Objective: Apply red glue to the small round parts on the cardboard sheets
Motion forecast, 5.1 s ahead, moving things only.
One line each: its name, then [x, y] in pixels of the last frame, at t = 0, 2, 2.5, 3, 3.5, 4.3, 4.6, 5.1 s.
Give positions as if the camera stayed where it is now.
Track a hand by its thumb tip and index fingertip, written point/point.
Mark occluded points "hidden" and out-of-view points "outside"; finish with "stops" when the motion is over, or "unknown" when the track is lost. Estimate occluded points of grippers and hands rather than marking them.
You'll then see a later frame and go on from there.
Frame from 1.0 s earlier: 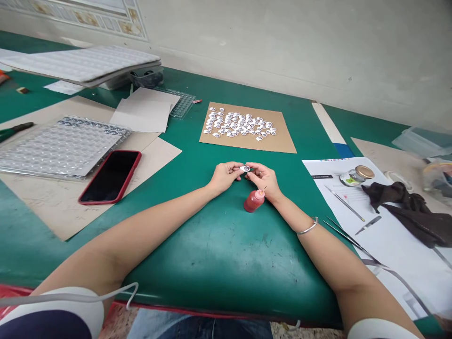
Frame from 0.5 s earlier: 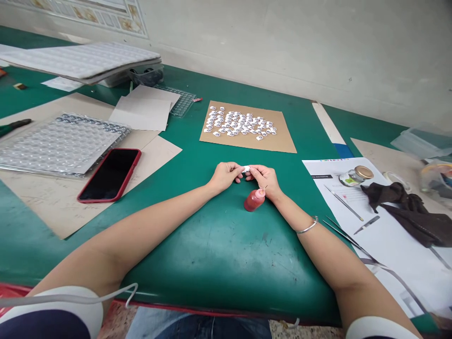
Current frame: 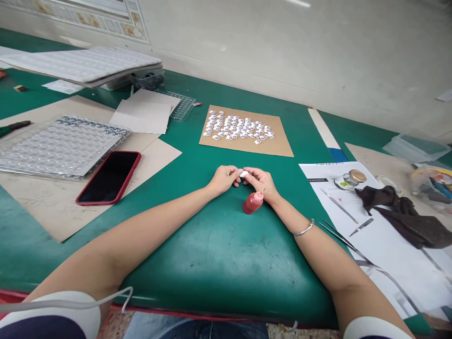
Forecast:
red glue bottle: [252, 202] [252, 202] [252, 202] [252, 202] [266, 194] [317, 215] stops
small white round part: [244, 174] [266, 146] stops
left hand: [243, 170]/[239, 179] [173, 157]/[173, 155] [172, 159]/[174, 154] unknown
right hand: [245, 176]/[241, 171] [268, 193]/[266, 189] [269, 190]/[266, 184] [266, 206]/[269, 172] [255, 195]/[261, 181] [322, 182]/[374, 174] [269, 197]/[278, 182] [216, 211]/[199, 204]

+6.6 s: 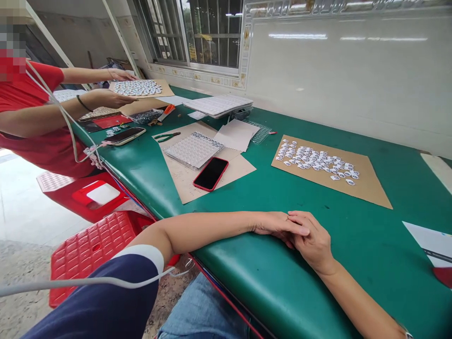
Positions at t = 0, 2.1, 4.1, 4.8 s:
cardboard sheet with rows of round parts: [138, 89] [136, 136] [238, 193] [292, 239]
left hand: [311, 234]/[306, 240] [106, 159]/[116, 158] unknown
right hand: [293, 224]/[287, 219] [157, 163]/[169, 156] [314, 214]/[318, 212] [385, 240]/[384, 237]

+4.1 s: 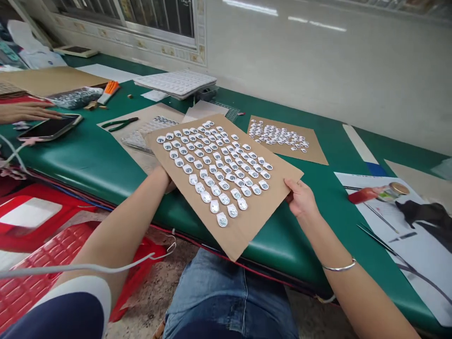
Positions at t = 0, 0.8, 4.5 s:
cardboard sheet with rows of round parts: [220, 174] [273, 201] [275, 201]
right hand: [283, 177]/[286, 176] [325, 186]/[324, 184] unknown

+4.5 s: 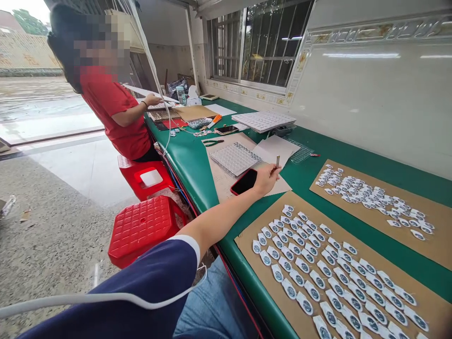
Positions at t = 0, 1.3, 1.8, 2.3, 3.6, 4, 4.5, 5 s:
thin metal tweezers: [278, 164] [275, 175] hidden hidden [404, 251] [394, 254] [406, 269] [397, 268]

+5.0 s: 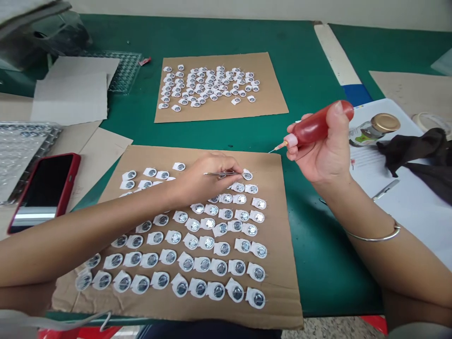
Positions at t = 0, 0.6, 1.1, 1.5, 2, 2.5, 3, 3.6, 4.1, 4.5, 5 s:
red glue bottle: [316, 126] [311, 132] [294, 140] [275, 154] [269, 158] [269, 157] [270, 157] [271, 156] [272, 153] [274, 153] [278, 156]
thin metal tweezers: [221, 174] [226, 174] [228, 195] [225, 219] [227, 222] [226, 223] [227, 223] [226, 223] [225, 222] [223, 219] [221, 203]
left hand: [242, 176]/[243, 177] [244, 177]/[244, 179] [241, 185]/[239, 193] [239, 190]/[237, 199] [240, 191]/[239, 198] [240, 191]/[238, 198] [239, 191]/[239, 197] [240, 191]/[238, 197] [238, 191]/[239, 196] stops
right hand: [339, 102]/[305, 121] [323, 110]/[299, 127] [290, 125]/[282, 140] [257, 155]/[263, 151] [252, 160]/[258, 160] [252, 158]/[259, 162] [253, 157]/[260, 160] [255, 155]/[261, 159] [256, 151]/[259, 158] [257, 152]/[262, 158] [257, 157]/[265, 160]

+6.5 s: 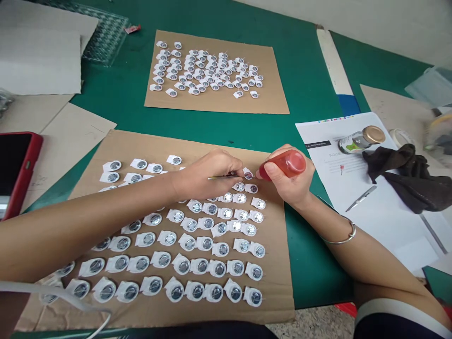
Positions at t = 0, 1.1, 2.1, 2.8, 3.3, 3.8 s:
red glue bottle: [284, 166] [283, 167] [298, 156] [324, 153] [313, 158] [286, 168]
thin metal tweezers: [225, 177] [223, 173] [225, 171] [232, 211] [232, 215] [239, 252]
left hand: [243, 179]/[241, 185] [241, 178]/[243, 181] [243, 178]/[244, 180] [251, 207]/[252, 210] [247, 206]/[248, 212] [253, 212]/[248, 217]
right hand: [262, 167]/[270, 165] [262, 169]/[269, 164] [295, 146]/[286, 154] [330, 137]/[307, 157] [309, 148]/[297, 159] [265, 170]/[269, 171]

